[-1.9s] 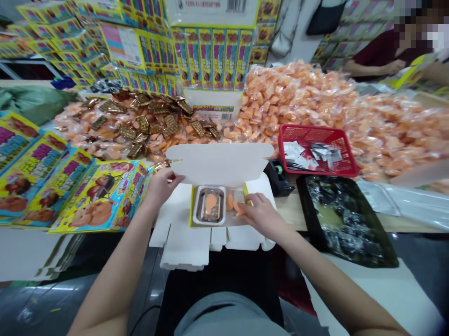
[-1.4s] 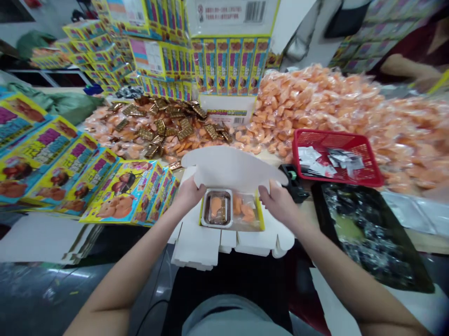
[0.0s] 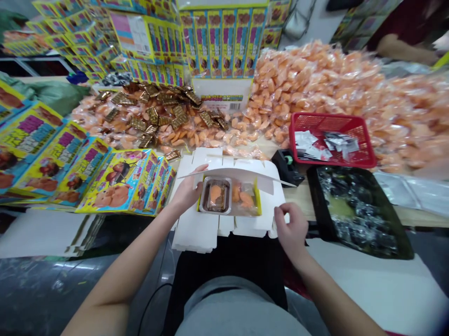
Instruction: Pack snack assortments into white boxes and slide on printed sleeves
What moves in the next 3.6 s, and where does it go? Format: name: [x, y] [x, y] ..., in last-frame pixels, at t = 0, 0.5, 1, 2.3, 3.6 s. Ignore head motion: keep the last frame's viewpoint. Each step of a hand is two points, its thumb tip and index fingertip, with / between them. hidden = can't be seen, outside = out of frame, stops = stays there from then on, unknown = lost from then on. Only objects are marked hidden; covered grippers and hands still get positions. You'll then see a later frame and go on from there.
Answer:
yellow printed snack box with white interior: [229, 191] [231, 205] [231, 205] [237, 207] [230, 212]
left hand: [200, 181]/[208, 165] [209, 207]/[209, 182] [204, 204]/[209, 188] [206, 200]/[211, 185] [209, 212]/[208, 190]
right hand: [271, 205]/[269, 201] [253, 227]/[256, 200] [255, 224]/[258, 195] [254, 248]/[251, 239] [251, 232]/[256, 208]

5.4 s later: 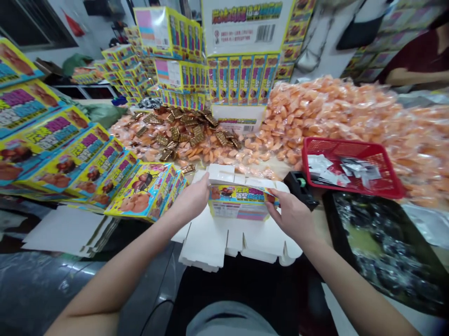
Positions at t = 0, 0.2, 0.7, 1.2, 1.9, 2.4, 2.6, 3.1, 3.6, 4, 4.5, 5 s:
yellow printed snack box with white interior: [240, 200] [245, 204] [244, 207] [245, 206] [246, 206] [246, 207] [246, 210] [246, 209] [246, 205] [244, 207] [246, 206] [244, 196]
left hand: [212, 184]/[213, 174] [220, 209]/[220, 186] [252, 218]/[264, 196] [249, 210]/[273, 196] [254, 212]/[263, 207] [262, 214]/[271, 205] [271, 211]/[268, 202] [262, 211]/[263, 197] [253, 220]/[269, 199] [248, 219]/[265, 206] [225, 214]/[237, 200] [223, 210]/[229, 206]
right hand: [268, 202]/[267, 191] [271, 205]/[272, 193] [292, 198]/[291, 188] [314, 193]/[315, 197] [289, 212]/[283, 197] [274, 214]/[281, 192] [274, 217]/[283, 197] [279, 223]/[277, 206] [316, 189]/[315, 192] [314, 191]/[316, 194] [313, 203]/[313, 208] [250, 210]/[253, 190]

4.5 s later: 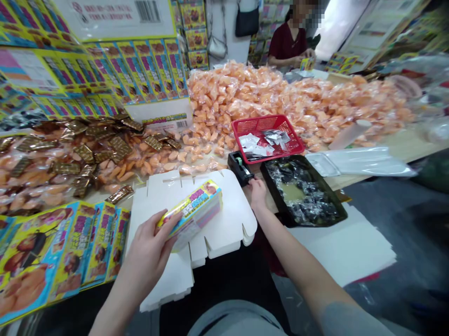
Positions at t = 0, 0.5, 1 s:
yellow printed snack box with white interior: [192, 215] [181, 208] [184, 209]
left hand: [170, 237]/[178, 215] [165, 234]/[167, 228] [167, 234]/[170, 220]
right hand: [253, 180]/[254, 184] [189, 223]/[192, 197] [177, 229]/[183, 201]

